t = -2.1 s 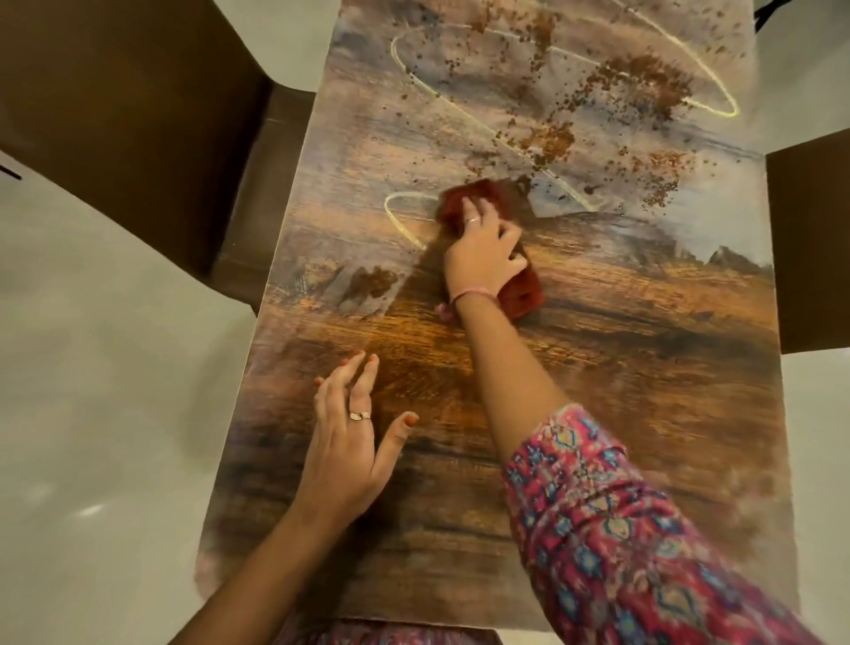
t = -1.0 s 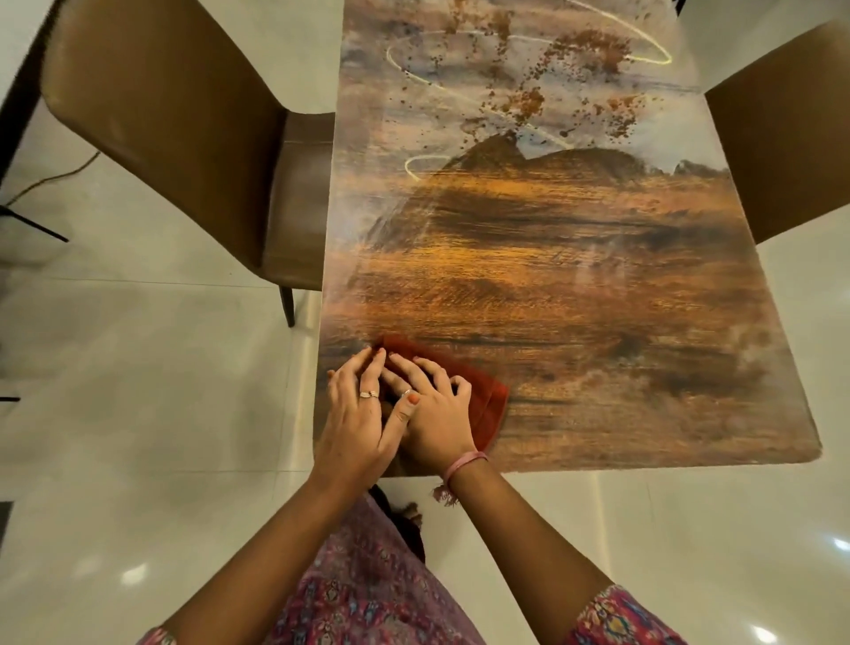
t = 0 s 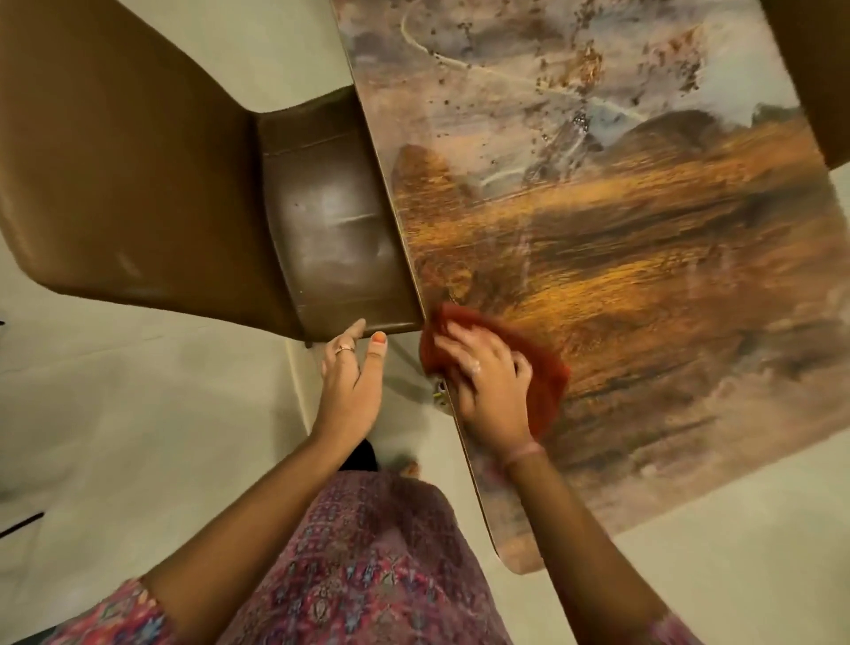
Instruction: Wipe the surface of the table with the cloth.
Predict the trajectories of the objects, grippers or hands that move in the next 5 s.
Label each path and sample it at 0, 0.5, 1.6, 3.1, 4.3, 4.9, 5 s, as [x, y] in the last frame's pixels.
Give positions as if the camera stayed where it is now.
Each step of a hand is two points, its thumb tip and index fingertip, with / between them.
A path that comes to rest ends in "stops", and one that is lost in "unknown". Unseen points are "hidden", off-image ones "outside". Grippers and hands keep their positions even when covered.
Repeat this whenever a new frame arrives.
red cloth: [495, 370] [528, 505] [440, 190] [510, 117] [444, 40] outside outside
left hand: [378, 334]/[363, 317] [398, 341]/[389, 326] [348, 140]/[344, 132] [441, 151]/[453, 91] [373, 92]/[353, 63] [343, 53]/[318, 37] [345, 50]/[321, 18]
right hand: [455, 370]/[437, 336] [482, 506]/[468, 471] [402, 195]/[392, 152] [484, 113]/[478, 82] [414, 25]/outside outside outside

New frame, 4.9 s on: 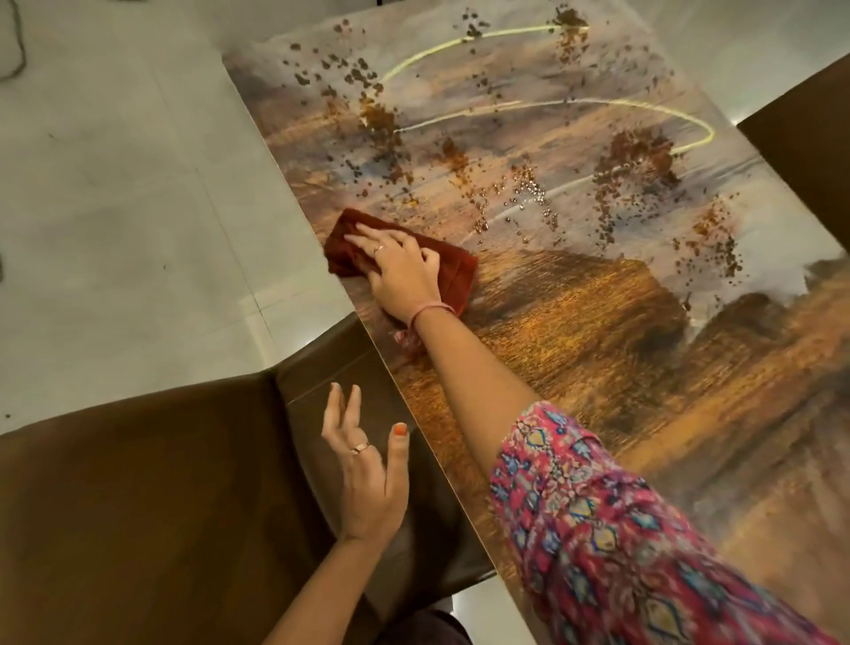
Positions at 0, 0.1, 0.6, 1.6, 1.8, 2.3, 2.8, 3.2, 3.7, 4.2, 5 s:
red cloth: [402, 261] [417, 271] [522, 425] [779, 335] [596, 352] [818, 322] [594, 274] [840, 309] [724, 288] [721, 321] [787, 256]
left hand: [400, 420]/[360, 382] [404, 421]/[364, 378] [491, 402]/[464, 351] [525, 405]/[483, 369] [538, 395]/[502, 355] [609, 324]/[581, 354] [571, 294]/[580, 323] [583, 293]/[575, 322] [572, 294]/[581, 321] [577, 293]/[585, 321] [623, 262]/[637, 290]
right hand: [370, 270]/[342, 237] [383, 280]/[356, 248] [482, 438]/[456, 401] [748, 300]/[761, 280] [556, 361]/[541, 319] [816, 307]/[824, 284] [572, 295]/[541, 261] [823, 277]/[819, 267] [711, 287]/[692, 245] [688, 318]/[688, 278] [768, 244]/[763, 222]

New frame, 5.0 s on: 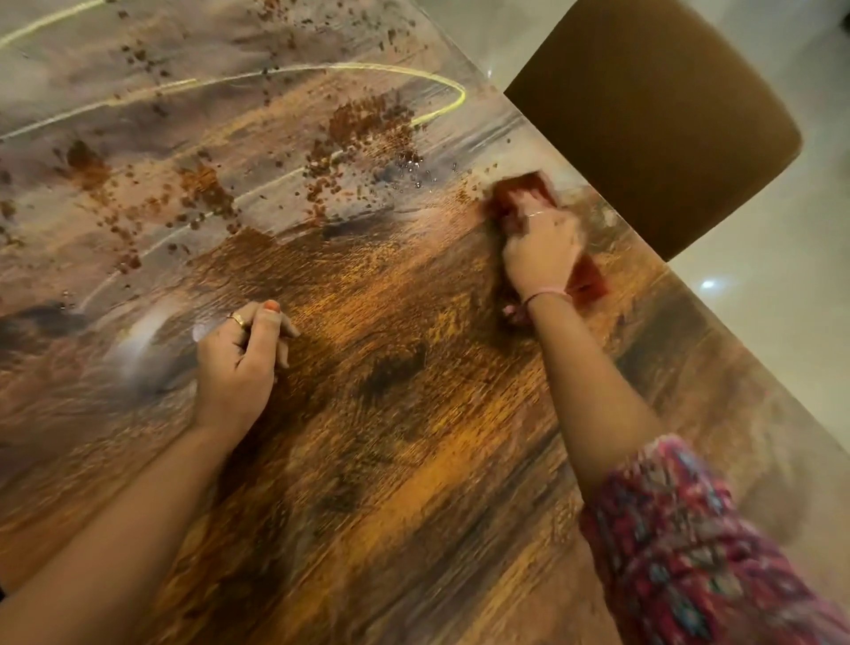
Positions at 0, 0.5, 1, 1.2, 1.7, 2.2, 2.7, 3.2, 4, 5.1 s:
red cloth: [547, 237] [599, 214] [580, 203] [458, 248] [646, 266] [508, 192] [323, 248] [593, 208] [463, 216] [358, 226]
left hand: [268, 300]/[298, 334] [278, 302]/[305, 332] [298, 309]/[325, 337] [314, 306]/[338, 336] [302, 290]/[331, 319] [245, 289]/[277, 324] [181, 279]/[220, 315] [192, 299]/[229, 333] [203, 280]/[239, 314] [134, 326]/[183, 356]
right hand: [523, 226]/[519, 199] [577, 196]/[581, 170] [552, 174]/[560, 154] [408, 248]/[400, 213] [630, 232]/[643, 211] [476, 168]/[474, 144] [278, 265]/[254, 232] [563, 195]/[566, 164] [406, 212]/[395, 183] [295, 203]/[289, 176]

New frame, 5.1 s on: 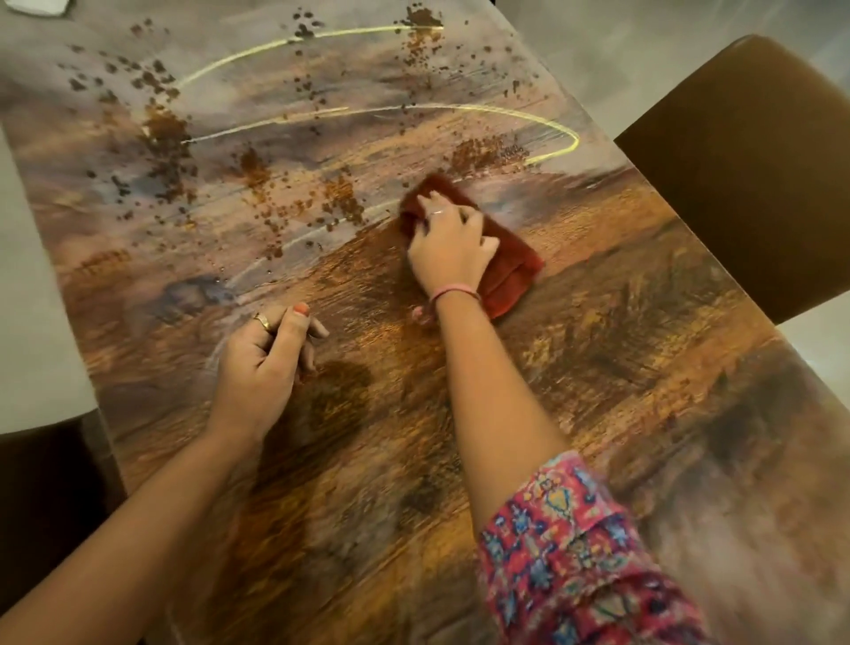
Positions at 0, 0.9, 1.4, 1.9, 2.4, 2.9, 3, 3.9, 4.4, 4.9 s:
red cloth: [470, 247] [169, 529] outside [206, 570] [127, 375] [104, 497] [105, 528] [159, 312] [89, 201] [92, 166]
left hand: [298, 301]/[327, 334] outside outside outside outside outside outside outside outside [58, 71]/[65, 82]
right hand: [421, 220]/[418, 196] [100, 507]/[101, 455] outside/[240, 590] [150, 539]/[157, 484] [63, 331]/[89, 296] [103, 420]/[158, 397] [110, 445]/[171, 425] [168, 260]/[211, 247] [64, 178]/[93, 149] [68, 145]/[110, 122]

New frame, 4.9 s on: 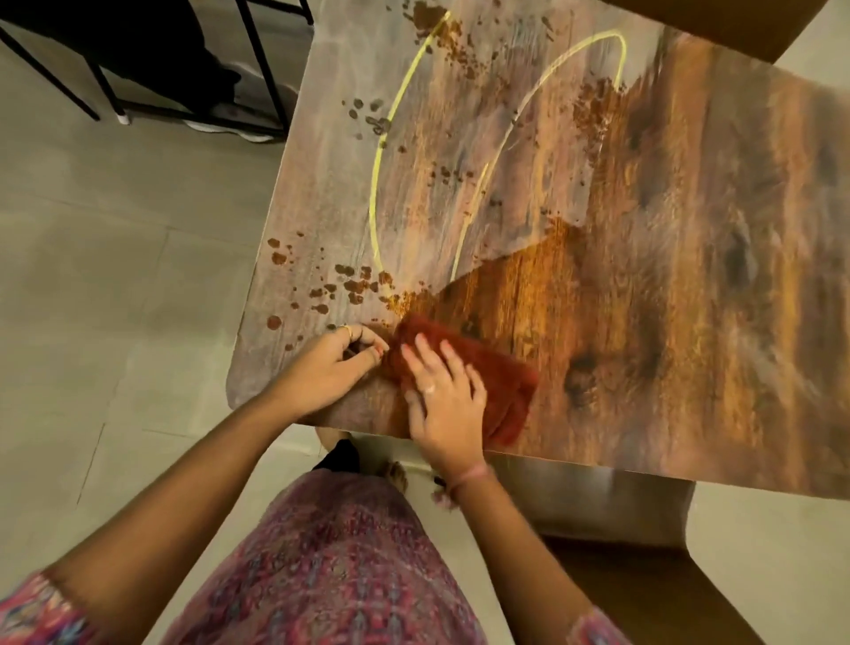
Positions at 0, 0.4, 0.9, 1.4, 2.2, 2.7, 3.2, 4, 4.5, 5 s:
red cloth: [464, 379] [551, 246] [447, 341] [552, 224] [518, 223] [642, 61] [587, 90] [707, 66] [691, 64] [644, 29]
left hand: [379, 349]/[390, 350] [371, 302]/[382, 303] [379, 286]/[391, 286] [425, 263]/[435, 262] [472, 171]/[488, 174] [534, 158]/[535, 181] [529, 120]/[525, 159] [516, 125]/[518, 161] stops
right hand: [413, 387]/[409, 344] [512, 233]/[517, 198] [402, 362]/[388, 328] [505, 214]/[513, 178] [470, 248]/[450, 212] [606, 44]/[609, 23] [553, 92]/[552, 60] [691, 40]/[694, 25] [670, 41]/[668, 26] [627, 16]/outside

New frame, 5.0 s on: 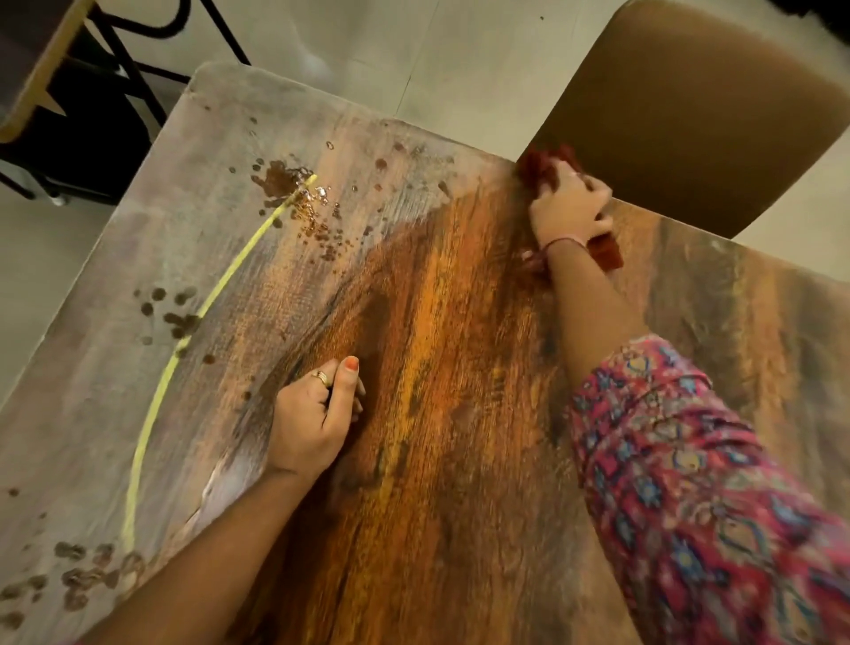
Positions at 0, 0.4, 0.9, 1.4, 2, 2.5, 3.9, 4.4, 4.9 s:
red cloth: [568, 206] [441, 268] [444, 264] [455, 168] [400, 280] [409, 144] [317, 232] [344, 233] [299, 238]
right hand: [545, 191]/[543, 165] [405, 280]/[375, 249] [407, 268]/[386, 231] [424, 161]/[431, 134] [378, 299]/[353, 258] [378, 145]/[381, 107] [315, 257]/[262, 232] [342, 259]/[292, 225] [303, 269]/[243, 244]

